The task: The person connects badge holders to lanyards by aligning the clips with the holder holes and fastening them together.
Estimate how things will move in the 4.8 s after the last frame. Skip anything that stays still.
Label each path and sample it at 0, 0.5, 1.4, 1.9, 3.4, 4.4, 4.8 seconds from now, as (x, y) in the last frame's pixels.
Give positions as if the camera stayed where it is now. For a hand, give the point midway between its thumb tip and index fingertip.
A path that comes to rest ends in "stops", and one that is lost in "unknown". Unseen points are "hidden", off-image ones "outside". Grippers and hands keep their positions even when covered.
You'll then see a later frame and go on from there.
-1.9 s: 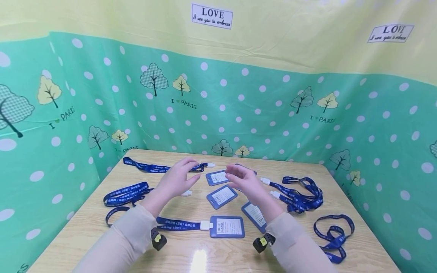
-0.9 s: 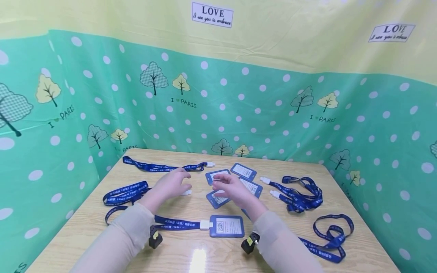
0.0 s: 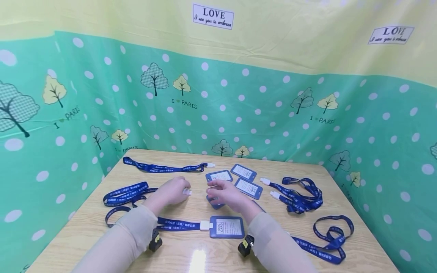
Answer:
blue lanyard with white clip: (130, 198) (130, 197) (132, 199) (136, 200) (139, 201) stops
left hand: (186, 193) (184, 195) (189, 197) (193, 200) (199, 210) stops
right hand: (203, 189) (203, 189) (208, 190) (212, 192) (222, 197) (223, 176) (222, 177)

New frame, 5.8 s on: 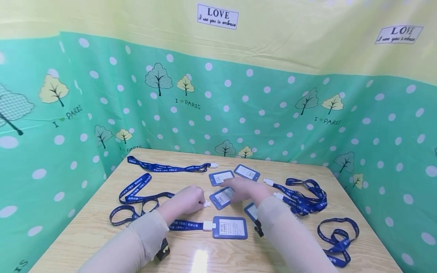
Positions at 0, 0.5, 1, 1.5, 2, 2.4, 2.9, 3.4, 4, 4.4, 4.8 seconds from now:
right hand: (222, 196) (223, 199) (222, 200) (222, 202) (223, 202) (223, 203) (224, 205) (225, 206) stops

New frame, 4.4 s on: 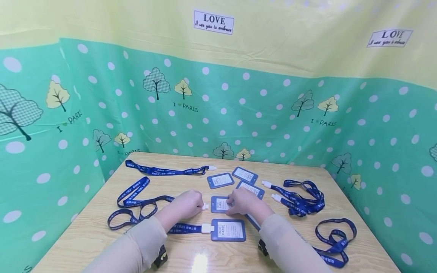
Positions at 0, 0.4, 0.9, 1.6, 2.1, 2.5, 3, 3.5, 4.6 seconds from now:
left hand: (197, 213) (198, 213) (201, 210) (201, 209) (201, 208) stops

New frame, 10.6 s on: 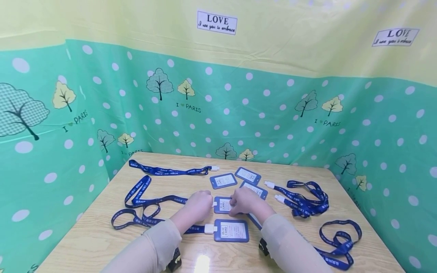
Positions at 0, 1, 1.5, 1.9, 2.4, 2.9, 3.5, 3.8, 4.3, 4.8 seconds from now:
left hand: (206, 209) (207, 207) (208, 208) (209, 210) (213, 195) (214, 173) (218, 160) (217, 159) (212, 164) (206, 171)
right hand: (226, 212) (226, 212) (226, 212) (226, 212) (228, 198) (239, 175) (244, 160) (245, 156) (240, 163) (236, 169)

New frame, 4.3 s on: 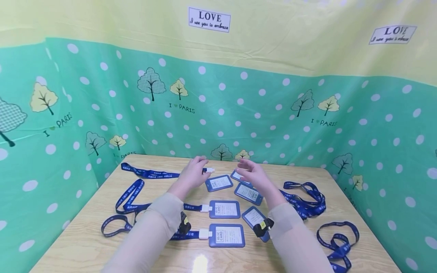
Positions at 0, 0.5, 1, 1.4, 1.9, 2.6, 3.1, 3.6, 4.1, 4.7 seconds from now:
blue lanyard with white clip: (160, 174) (160, 174) (161, 175) (160, 175) (156, 176) (150, 178) stops
left hand: (206, 167) (201, 174) (199, 178) (199, 179) (193, 182) (190, 182) (197, 180) (197, 184) (194, 190) (194, 195)
right hand: (236, 165) (232, 171) (232, 174) (231, 176) (228, 179) (228, 178) (229, 173) (226, 178) (221, 182) (216, 188)

